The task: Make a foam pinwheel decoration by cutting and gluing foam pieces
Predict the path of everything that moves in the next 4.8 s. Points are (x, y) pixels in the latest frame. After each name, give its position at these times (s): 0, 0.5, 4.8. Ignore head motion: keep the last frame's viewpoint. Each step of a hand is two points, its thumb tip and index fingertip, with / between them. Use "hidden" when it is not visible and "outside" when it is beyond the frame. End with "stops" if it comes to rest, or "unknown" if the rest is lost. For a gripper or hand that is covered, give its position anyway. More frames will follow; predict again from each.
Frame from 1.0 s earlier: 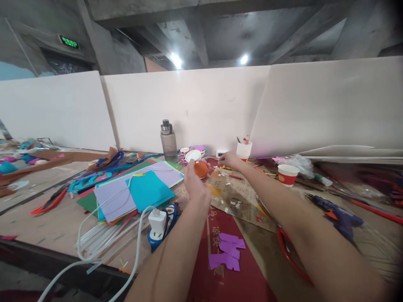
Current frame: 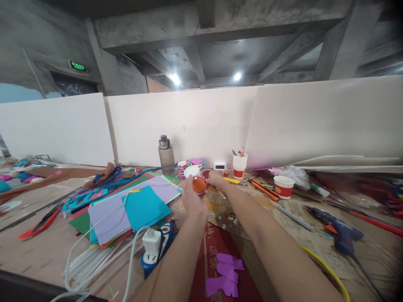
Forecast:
orange and purple foam-covered disc: (199, 185) (201, 185) (233, 201)
white paper cup base: (191, 172) (193, 172) (231, 182)
left hand: (192, 173)/(196, 176) (193, 173)/(197, 177) (229, 184)/(232, 194)
right hand: (207, 181)/(209, 177) (217, 180)/(215, 180) unknown

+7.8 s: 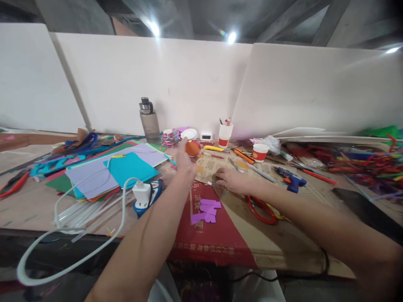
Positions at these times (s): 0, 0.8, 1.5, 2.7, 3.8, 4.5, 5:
orange and purple foam-covered disc: (192, 148) (196, 151) (199, 152) (201, 153) (199, 145) (208, 151) (202, 149)
white paper cup base: (189, 134) (195, 137) (197, 138) (201, 139) (196, 129) (209, 137) (201, 135)
scissors with red and yellow handles: (259, 205) (256, 185) (262, 182) stops
left hand: (187, 134)/(191, 140) (192, 135)/(196, 143) (194, 136)/(198, 142) (199, 137)/(201, 144) (193, 127)/(196, 133) (209, 136)/(207, 142) (199, 133)/(200, 138)
right hand: (217, 183)/(217, 186) (264, 192)/(256, 181) (230, 211)/(221, 192) (267, 294)/(233, 251) (183, 198)/(174, 188) (253, 226)/(243, 201) (215, 193)/(210, 195)

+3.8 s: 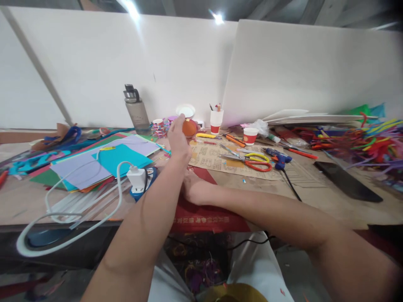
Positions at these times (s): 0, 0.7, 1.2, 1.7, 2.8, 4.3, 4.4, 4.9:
orange and purple foam-covered disc: (190, 128) (200, 134) (193, 133) (181, 127) (182, 128) stops
white paper cup base: (185, 112) (199, 120) (191, 119) (176, 112) (177, 113) stops
bunch of purple foam scraps: (203, 190) (203, 190) (203, 190) (187, 185) (188, 184) (187, 184) (187, 183) (201, 167)
left hand: (183, 109)/(186, 116) (199, 118)/(197, 125) (189, 116)/(190, 123) (168, 108)/(178, 114) (173, 113)/(179, 118) (178, 114)/(181, 117) stops
right hand: (178, 182)/(168, 174) (244, 198)/(236, 179) (208, 172)/(204, 175) (187, 184)/(185, 184) (195, 171)/(192, 168) (196, 185)/(195, 183) (197, 185)/(197, 183) (203, 164)/(201, 163)

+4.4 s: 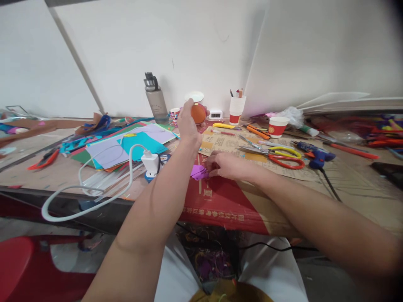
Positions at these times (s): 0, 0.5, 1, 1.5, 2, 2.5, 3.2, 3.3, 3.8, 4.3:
bunch of purple foam scraps: (199, 173) (215, 158) (206, 162) (195, 168) (196, 170) (194, 173) (196, 176) (198, 174) (246, 121) (276, 106)
left hand: (192, 96)/(195, 100) (191, 94)/(195, 102) (189, 95)/(193, 98) (181, 90)/(192, 101) (181, 94)/(190, 101) (184, 95)/(191, 103) (183, 93)/(191, 103) (184, 93)/(191, 103) (189, 98)/(191, 106) (189, 101)/(189, 106)
right hand: (210, 176)/(210, 174) (218, 154)/(215, 153) unknown

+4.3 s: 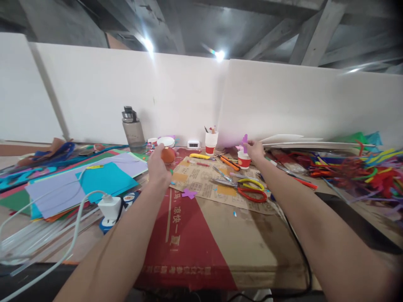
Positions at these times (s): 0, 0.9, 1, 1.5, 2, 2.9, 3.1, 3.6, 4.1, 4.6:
orange and purple foam-covered disc: (168, 155) (170, 153) (174, 155) (195, 174) (198, 170) (202, 167) (209, 168) stops
white paper cup base: (166, 142) (168, 139) (172, 141) (206, 159) (219, 160) (204, 213) stops
left hand: (164, 143)/(165, 147) (163, 136)/(169, 143) (169, 138)/(172, 145) (204, 162)/(203, 166) (200, 159)/(203, 165) (200, 160)/(205, 155) (212, 169)/(214, 159) (217, 176)/(215, 162) (210, 164)/(206, 168) (207, 160)/(207, 165)
right hand: (242, 143)/(244, 146) (200, 173)/(199, 167) (198, 178)/(196, 175) (205, 176)/(210, 153) (221, 163)/(220, 158) (210, 176)/(206, 170) (211, 173)/(208, 167) (213, 168)/(210, 169) (213, 172)/(209, 162) (212, 173)/(210, 168)

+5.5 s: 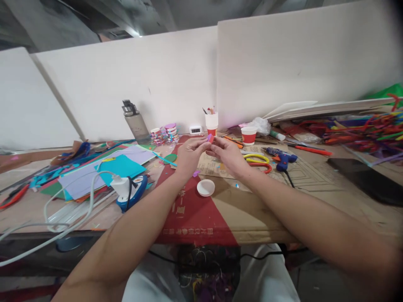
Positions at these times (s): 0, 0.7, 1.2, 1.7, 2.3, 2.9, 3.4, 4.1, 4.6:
orange and purple foam-covered disc: (210, 143) (206, 142) (207, 144) (214, 149) (202, 142) (189, 138) (183, 140) (182, 138) (184, 136)
scissors with red and yellow handles: (251, 162) (251, 162) (251, 162) (251, 162) (251, 162) (241, 162) (238, 157) (209, 153) (206, 161)
left hand: (210, 143)/(210, 142) (204, 136)/(201, 143) (203, 136)/(205, 142) (222, 156)/(217, 143) (196, 131)/(203, 136) (180, 129)/(192, 132) (178, 134)/(184, 132) (172, 130)/(182, 130) (175, 127)/(185, 128)

